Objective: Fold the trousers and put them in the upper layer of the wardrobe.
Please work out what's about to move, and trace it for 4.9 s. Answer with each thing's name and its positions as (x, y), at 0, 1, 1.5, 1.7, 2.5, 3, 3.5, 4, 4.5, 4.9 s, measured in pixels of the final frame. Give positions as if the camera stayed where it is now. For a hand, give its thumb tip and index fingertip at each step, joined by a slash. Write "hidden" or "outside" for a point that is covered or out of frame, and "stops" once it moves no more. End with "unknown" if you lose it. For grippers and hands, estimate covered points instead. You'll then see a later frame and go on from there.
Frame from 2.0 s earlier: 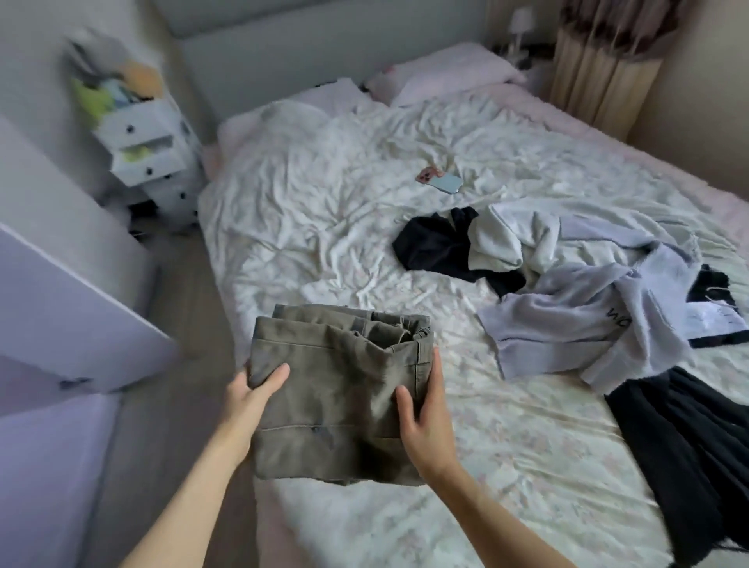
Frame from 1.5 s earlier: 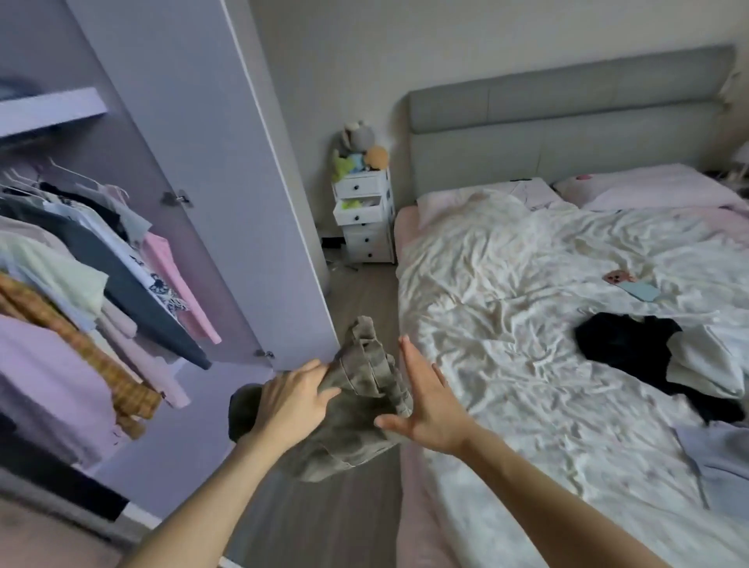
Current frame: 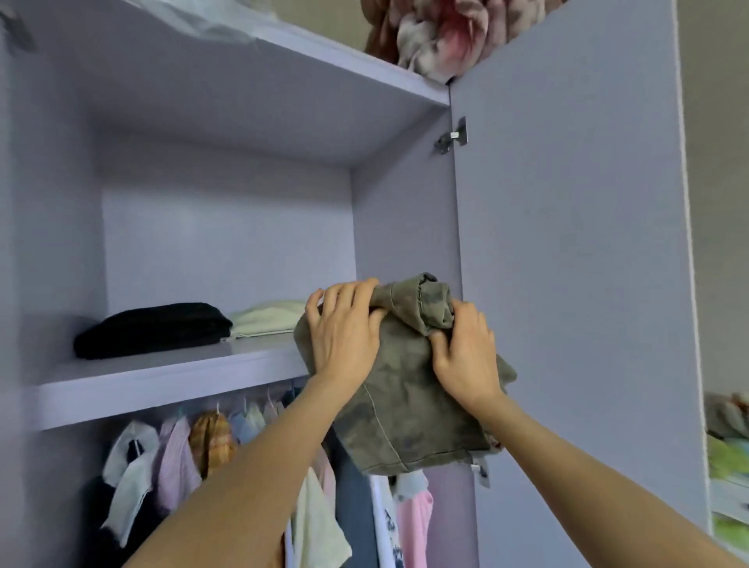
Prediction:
olive camouflage trousers: (404, 377) (363, 299) (363, 296) (361, 298) (365, 294) (384, 309) hidden hidden hidden hidden
left hand: (378, 308)/(374, 278) (340, 278)/(334, 266) (364, 321)/(363, 288) (360, 315)/(360, 286) (367, 310)/(362, 292) (507, 430)/(508, 414) unknown
right hand: (438, 328)/(438, 309) (365, 260)/(358, 255) (372, 305)/(364, 287) (380, 313)/(362, 287) (395, 304)/(384, 291) (577, 456)/(563, 441) unknown

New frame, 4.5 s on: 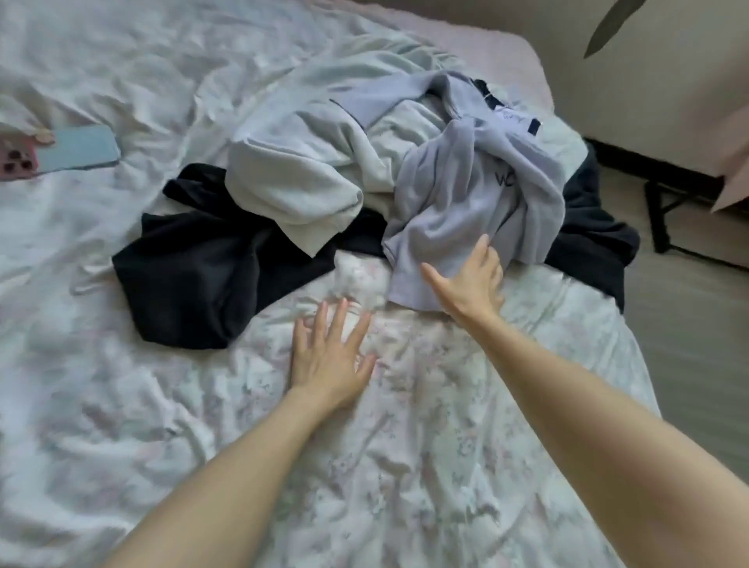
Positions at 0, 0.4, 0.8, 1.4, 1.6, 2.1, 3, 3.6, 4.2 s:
lavender knit sweater with lettering: (470, 193) (475, 217) (457, 412) (448, 447) (461, 484) (529, 532) (681, 467) hidden (574, 528)
left hand: (371, 348)/(366, 302) (365, 352)/(358, 315) (376, 473)/(349, 420) (339, 555)/(392, 527) (391, 507)/(374, 422) (550, 529)/(521, 533) (716, 259)/(690, 242) unknown
right hand: (426, 265)/(486, 235) (445, 313)/(457, 285) outside (447, 436)/(458, 404) outside outside outside unknown

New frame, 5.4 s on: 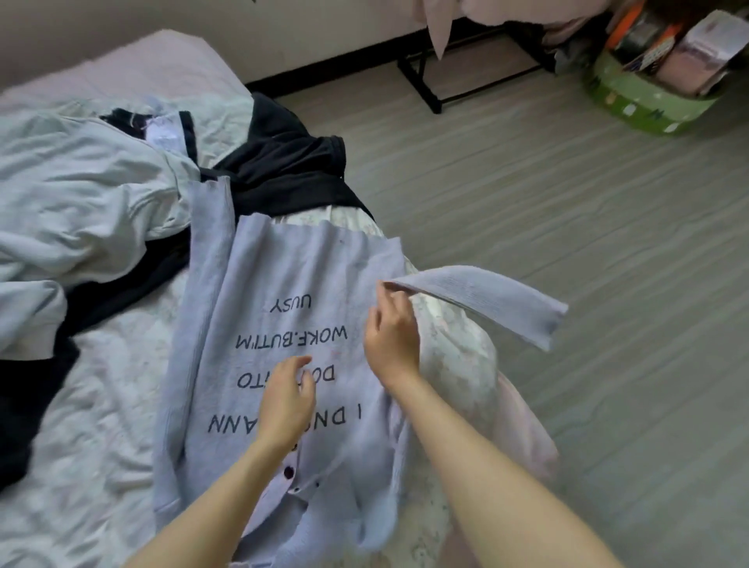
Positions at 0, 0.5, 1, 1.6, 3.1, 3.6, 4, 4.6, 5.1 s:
lavender knit sweater with lettering: (298, 375) (288, 388) (268, 391) (263, 389) (292, 377) (286, 367) (295, 340) (293, 361) (285, 381)
left hand: (306, 368)/(309, 352) (191, 443)/(143, 419) (118, 424)/(128, 425) (129, 354)/(126, 344) (225, 327)/(209, 322) (226, 274)/(214, 296) (187, 254)/(173, 254) (237, 310)/(226, 284) (225, 517)/(228, 479)
right hand: (378, 307)/(381, 278) (326, 429)/(317, 397) (289, 448)/(292, 432) (252, 376)/(256, 355) (346, 311)/(358, 304) (334, 286)/(344, 260) (319, 277)/(325, 256) (375, 307)/(389, 290) (344, 526)/(353, 486)

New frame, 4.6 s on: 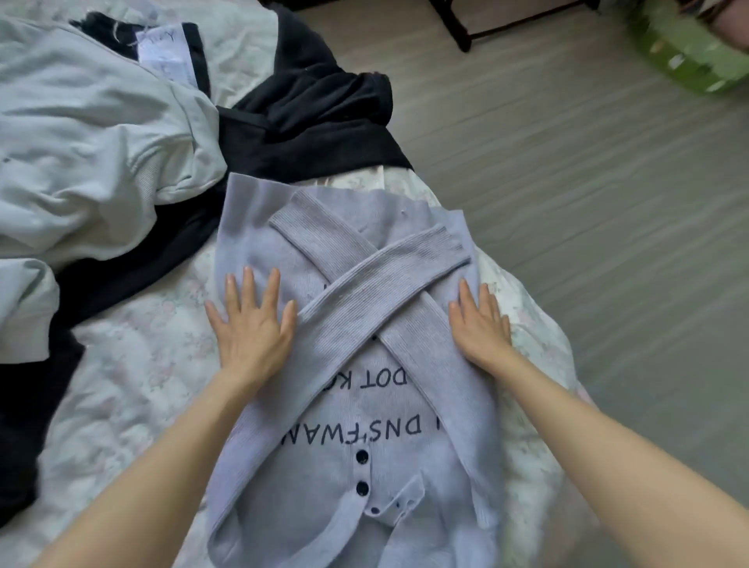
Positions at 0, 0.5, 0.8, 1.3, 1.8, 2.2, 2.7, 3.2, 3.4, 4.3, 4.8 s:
lavender knit sweater with lettering: (357, 363) (357, 392) (358, 411) (359, 417) (353, 343) (357, 317) (363, 317) (348, 447) (337, 535) (347, 413) (346, 415)
left hand: (289, 301)/(271, 267) (301, 555)/(291, 502) outside outside/(250, 497) (216, 378)/(231, 362) (242, 304)/(234, 309) (249, 369)/(224, 371) (214, 559)/(187, 540) outside (298, 426)/(267, 385) (219, 485)/(207, 480)
right hand: (451, 301)/(462, 278) (433, 557)/(437, 509) outside (474, 554)/(445, 494) (490, 387)/(483, 378) (459, 303)/(474, 308) (459, 451)/(437, 388) (476, 540)/(457, 492) outside (423, 434)/(415, 393) (393, 418)/(398, 375)

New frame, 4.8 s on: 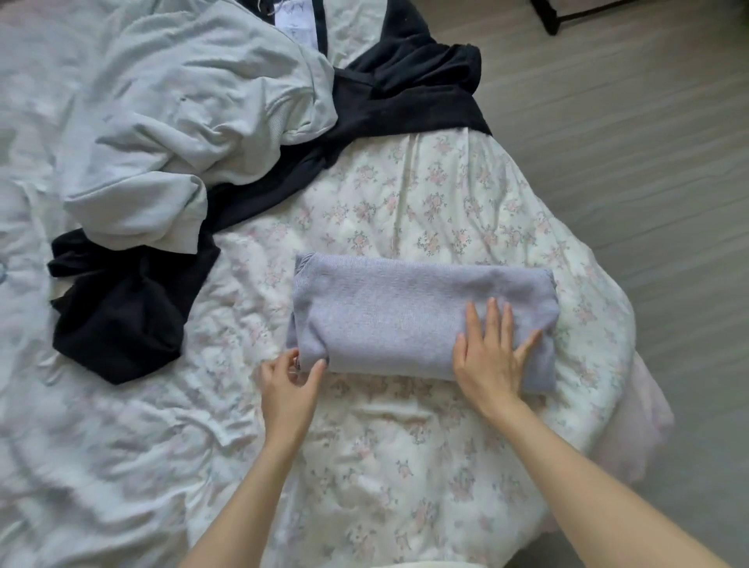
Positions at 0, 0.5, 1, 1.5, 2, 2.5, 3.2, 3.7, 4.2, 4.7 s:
lavender knit sweater with lettering: (421, 321) (417, 324) (415, 324) (399, 323) (345, 307) (351, 302) (323, 325) (340, 318) stops
left hand: (318, 356)/(308, 352) (260, 345)/(265, 346) (387, 321)/(369, 287) (420, 334)/(418, 313) (256, 290)/(300, 301) (355, 273)/(367, 263) (290, 350)/(271, 317) (327, 310)/(317, 277) (326, 317)/(318, 282) (295, 294)/(280, 287)
right hand: (460, 330)/(467, 298) (472, 335)/(476, 307) (529, 327)/(560, 306) (493, 303)/(512, 293) (281, 326)/(289, 324) (362, 316)/(399, 261) (347, 334)/(349, 287) (349, 332)/(354, 290) (346, 336)/(349, 299) (357, 333)/(406, 309)

